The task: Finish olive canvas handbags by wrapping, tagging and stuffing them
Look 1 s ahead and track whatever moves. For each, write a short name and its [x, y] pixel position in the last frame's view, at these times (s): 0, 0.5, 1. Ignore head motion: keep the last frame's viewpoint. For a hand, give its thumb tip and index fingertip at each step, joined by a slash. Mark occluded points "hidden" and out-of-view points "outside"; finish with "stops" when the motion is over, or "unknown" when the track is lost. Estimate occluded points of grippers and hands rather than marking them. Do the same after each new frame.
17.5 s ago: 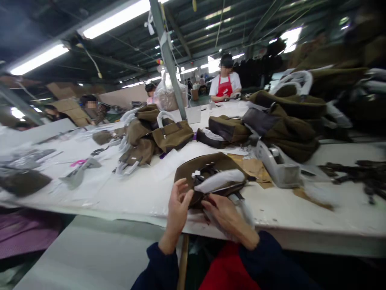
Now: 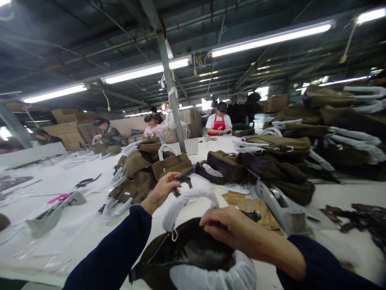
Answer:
coiled dark shoulder strap: [182, 184] [195, 190] [189, 190]
left hand: [183, 185]/[183, 177] [194, 190]/[194, 178] [185, 188]/[188, 179]
right hand: [209, 228]/[203, 229] [198, 192]/[196, 176] [194, 196]/[189, 180]

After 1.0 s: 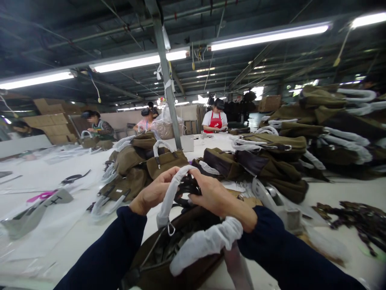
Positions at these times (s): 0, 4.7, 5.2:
olive canvas handbag with wrapped handles: [181, 250] [205, 230] [207, 239]
left hand: [184, 187]/[186, 177] [213, 210]/[216, 210] outside
right hand: [193, 195]/[188, 178] [255, 208]/[247, 210] [275, 251]/[261, 233]

